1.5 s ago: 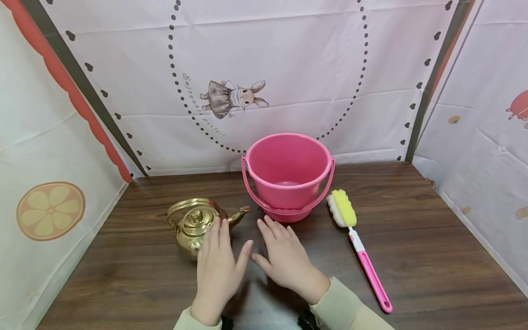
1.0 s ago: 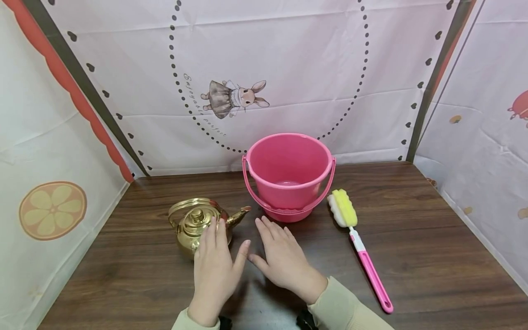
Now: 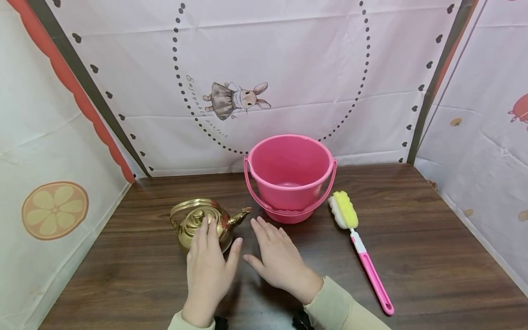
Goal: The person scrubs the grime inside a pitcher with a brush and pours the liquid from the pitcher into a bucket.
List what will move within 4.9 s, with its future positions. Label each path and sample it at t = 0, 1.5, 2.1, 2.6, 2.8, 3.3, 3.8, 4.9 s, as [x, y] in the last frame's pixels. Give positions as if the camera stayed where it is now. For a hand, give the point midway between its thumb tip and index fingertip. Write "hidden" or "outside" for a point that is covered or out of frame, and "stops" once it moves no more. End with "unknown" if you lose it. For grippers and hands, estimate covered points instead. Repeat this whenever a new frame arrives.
left hand: [217, 228] [207, 224] [203, 224] [200, 223] [198, 223] [196, 223] [192, 223] [186, 224]

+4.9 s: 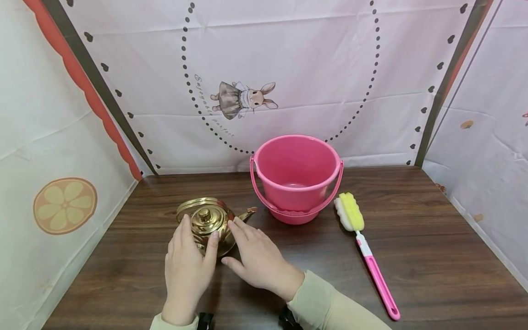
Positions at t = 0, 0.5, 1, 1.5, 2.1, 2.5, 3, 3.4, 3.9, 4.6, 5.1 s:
left hand: [192, 222] [187, 222] [182, 221] [179, 222] [175, 221] [173, 220] [172, 216] [172, 215] [173, 212] [173, 210] [175, 208]
right hand: [217, 238] [214, 239] [212, 239] [210, 240] [208, 240] [207, 239] [207, 234] [205, 230] [201, 224] [198, 221] [195, 220]

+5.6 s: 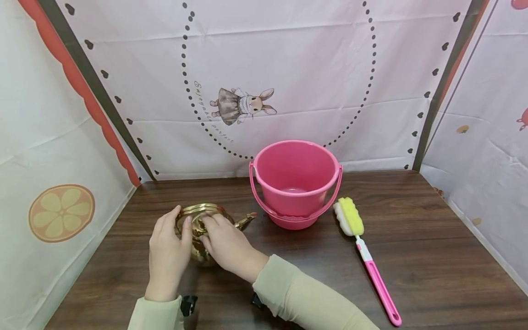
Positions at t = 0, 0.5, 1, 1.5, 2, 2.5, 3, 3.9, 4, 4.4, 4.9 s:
gold teapot lid: [202, 225] [202, 225] [202, 225] [201, 225] [200, 225] [201, 227] [202, 229] [205, 232] [205, 232] [207, 233] [210, 235]

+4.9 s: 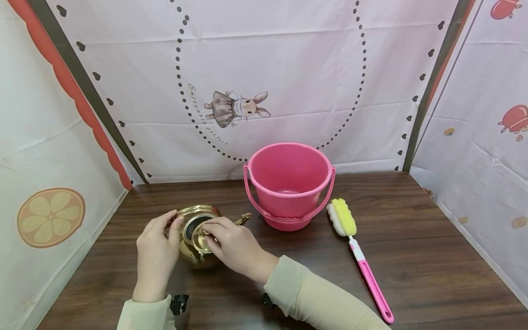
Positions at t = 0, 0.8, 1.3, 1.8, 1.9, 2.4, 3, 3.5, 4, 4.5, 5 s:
gold teapot lid: [205, 237] [211, 239] [217, 238] [226, 236] [228, 235] [237, 231] [249, 228] [256, 228] [259, 228] [263, 229] [268, 229]
right hand: [195, 230] [203, 231] [208, 231] [217, 228] [219, 227] [228, 223] [240, 221] [247, 221] [251, 222] [254, 222] [260, 223]

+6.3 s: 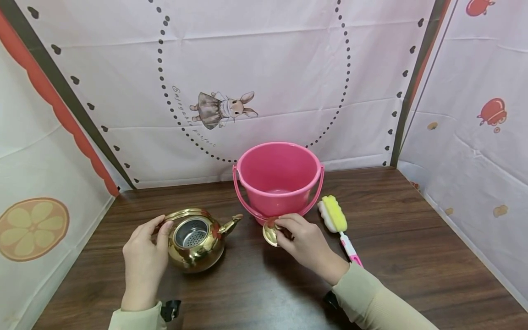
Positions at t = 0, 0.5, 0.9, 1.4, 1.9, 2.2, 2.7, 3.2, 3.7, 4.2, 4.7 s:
gold teapot lid: [274, 232] [278, 234] [282, 235] [286, 238] [291, 240] [294, 240] [296, 242] [296, 244] stops
right hand: [266, 227] [271, 228] [275, 229] [278, 231] [282, 234] [285, 234] [284, 236] [286, 239] [287, 241] stops

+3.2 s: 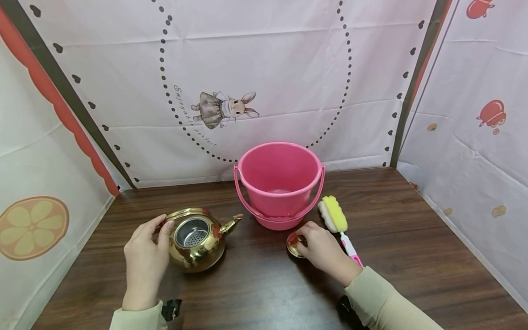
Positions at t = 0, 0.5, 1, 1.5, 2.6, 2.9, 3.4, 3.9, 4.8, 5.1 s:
right hand: [287, 239] [288, 241] [289, 242] [290, 242] [287, 243] [284, 242] [280, 240] [276, 242] [271, 245] [270, 246]

